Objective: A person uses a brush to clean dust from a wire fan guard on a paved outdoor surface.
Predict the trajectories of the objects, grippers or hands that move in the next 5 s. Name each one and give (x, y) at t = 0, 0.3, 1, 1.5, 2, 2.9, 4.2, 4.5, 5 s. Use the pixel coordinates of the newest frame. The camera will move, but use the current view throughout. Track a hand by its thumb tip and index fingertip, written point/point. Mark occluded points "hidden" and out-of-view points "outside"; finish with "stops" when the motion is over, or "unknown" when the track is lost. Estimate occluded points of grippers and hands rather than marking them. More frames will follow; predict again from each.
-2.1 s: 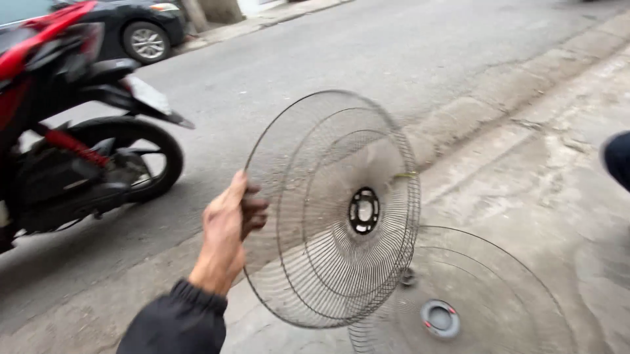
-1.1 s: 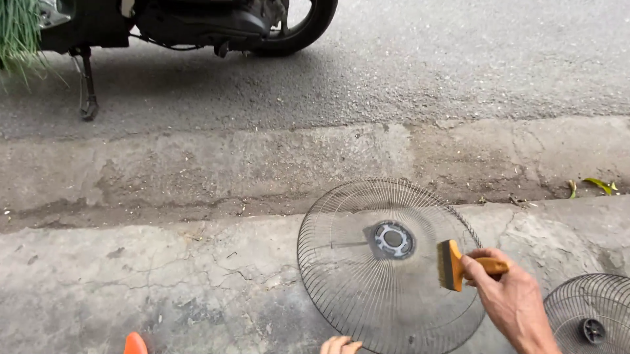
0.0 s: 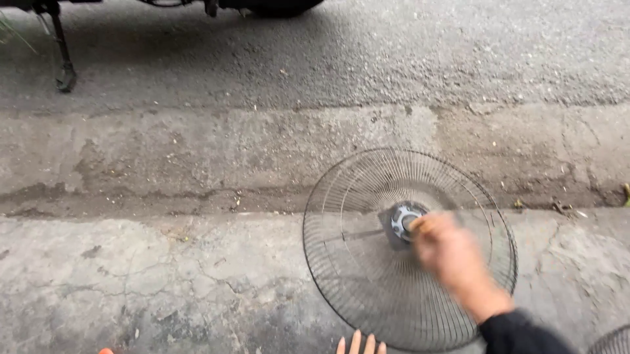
orange-handled brush: (419, 228) (433, 221) (380, 261) (406, 230) (410, 233) (348, 338) (297, 250) (348, 307) (331, 302)
left hand: (396, 353)/(384, 345) (394, 351)/(381, 349) (366, 353)/(362, 337) (371, 350)/(363, 336) outside/(361, 340) (364, 350)/(363, 327) outside/(362, 338) outside/(361, 333) outside/(363, 334)
right hand: (417, 239)/(417, 242) (426, 234)/(430, 230) (381, 275)/(374, 262) (393, 232)/(396, 227) (393, 247)/(391, 239) (351, 351)/(348, 338) (307, 267)/(310, 266) (346, 315)/(362, 319) (334, 312)/(334, 307)

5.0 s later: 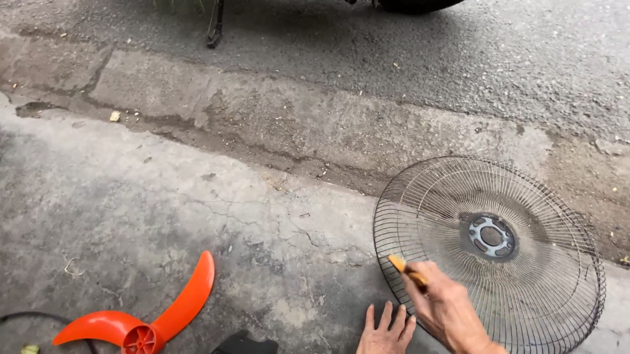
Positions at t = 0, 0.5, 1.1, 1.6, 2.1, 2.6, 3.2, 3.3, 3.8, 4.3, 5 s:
orange-handled brush: (407, 271) (448, 306) (406, 277) (398, 255) (407, 254) (461, 254) (535, 272) (471, 297) outside outside (455, 330)
left hand: (414, 353)/(414, 319) (412, 346)/(414, 316) (407, 339)/(411, 316) (409, 343)/(411, 319) (409, 341)/(410, 316) (404, 344)/(409, 312) (401, 347)/(414, 311) (399, 346)/(410, 310) outside/(460, 332) (425, 272)/(426, 245) (417, 259)/(439, 256)
right hand: (407, 280)/(408, 277) (441, 300)/(452, 293) (417, 296)/(407, 287) (400, 269)/(396, 256) (418, 263)/(421, 266) (460, 269)/(458, 258) (524, 293)/(524, 281) (479, 328)/(471, 307) outside outside (464, 325)/(459, 345)

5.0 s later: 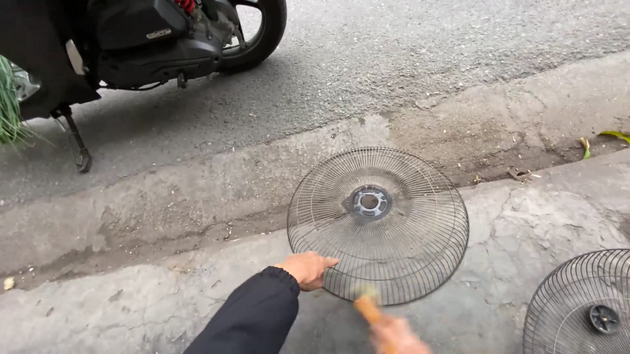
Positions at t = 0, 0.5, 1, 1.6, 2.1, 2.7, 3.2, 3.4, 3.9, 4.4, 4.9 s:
orange-handled brush: (372, 313) (384, 309) (347, 287) (352, 323) (423, 232) (372, 184) (352, 182) (367, 213) (361, 180) (361, 204) (323, 214)
left hand: (312, 272)/(336, 257) (278, 259)/(283, 235) (272, 272)/(277, 248) (220, 340)/(223, 292) (373, 280)/(335, 240) (372, 274)/(322, 252) (373, 277)/(323, 253) (373, 278)/(322, 253) (378, 275)/(324, 254) (377, 279)/(325, 255) (374, 281)/(324, 253)
right hand: (376, 304)/(381, 324) (396, 337)/(385, 318) (364, 314)/(344, 301) (366, 306)/(365, 293) (423, 235)/(421, 233) (376, 187)/(377, 186) (353, 185)/(354, 183) (359, 203)/(368, 208) (364, 185)/(364, 181) (360, 197)/(364, 203) (319, 219)/(326, 217)

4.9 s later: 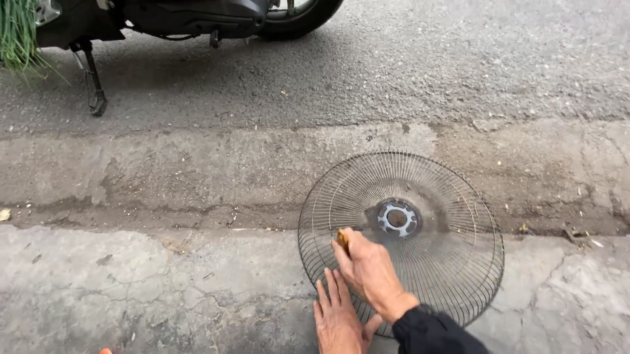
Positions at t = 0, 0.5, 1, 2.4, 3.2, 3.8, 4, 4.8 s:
orange-handled brush: (344, 239) (394, 253) (491, 282) (480, 345) (407, 348) outside (370, 303) (414, 261)
left hand: (381, 318)/(332, 275) (383, 315)/(334, 273) (386, 313)/(334, 271) (380, 313)/(334, 267) (345, 298)/(312, 246) outside/(127, 326) outside/(170, 348) outside
right hand: (338, 244)/(347, 243) (398, 254)/(397, 253) (487, 261)/(502, 285) (488, 346)/(481, 340) outside outside/(353, 350) (372, 317)/(367, 310) (413, 283)/(410, 270)

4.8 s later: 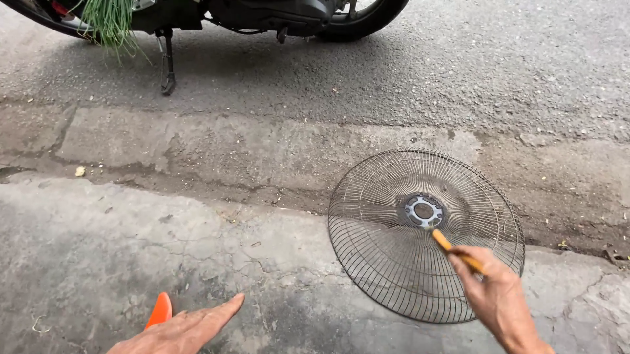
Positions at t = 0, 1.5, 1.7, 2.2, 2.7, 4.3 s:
orange-handled brush: (453, 250) (460, 334) (453, 270) (438, 347) (414, 314) (374, 184)
left hand: (222, 350)/(235, 301) outside/(244, 305) outside/(252, 309) outside/(250, 309) outside/(249, 307) unknown
right hand: (449, 270)/(447, 258) (461, 320)/(462, 326) (458, 265)/(454, 272) (443, 344)/(443, 339) (415, 322)/(417, 320) (370, 187)/(373, 189)

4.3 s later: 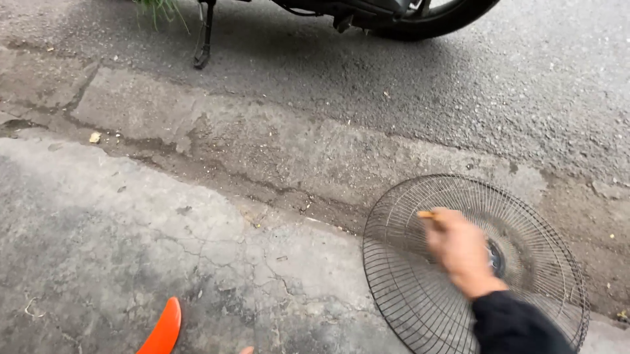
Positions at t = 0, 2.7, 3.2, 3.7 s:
orange-handled brush: (428, 217) (424, 236) (455, 239) (451, 214)
right hand: (425, 221)/(427, 223) (417, 230)/(422, 235) (449, 225)/(453, 231) (443, 217)/(446, 225)

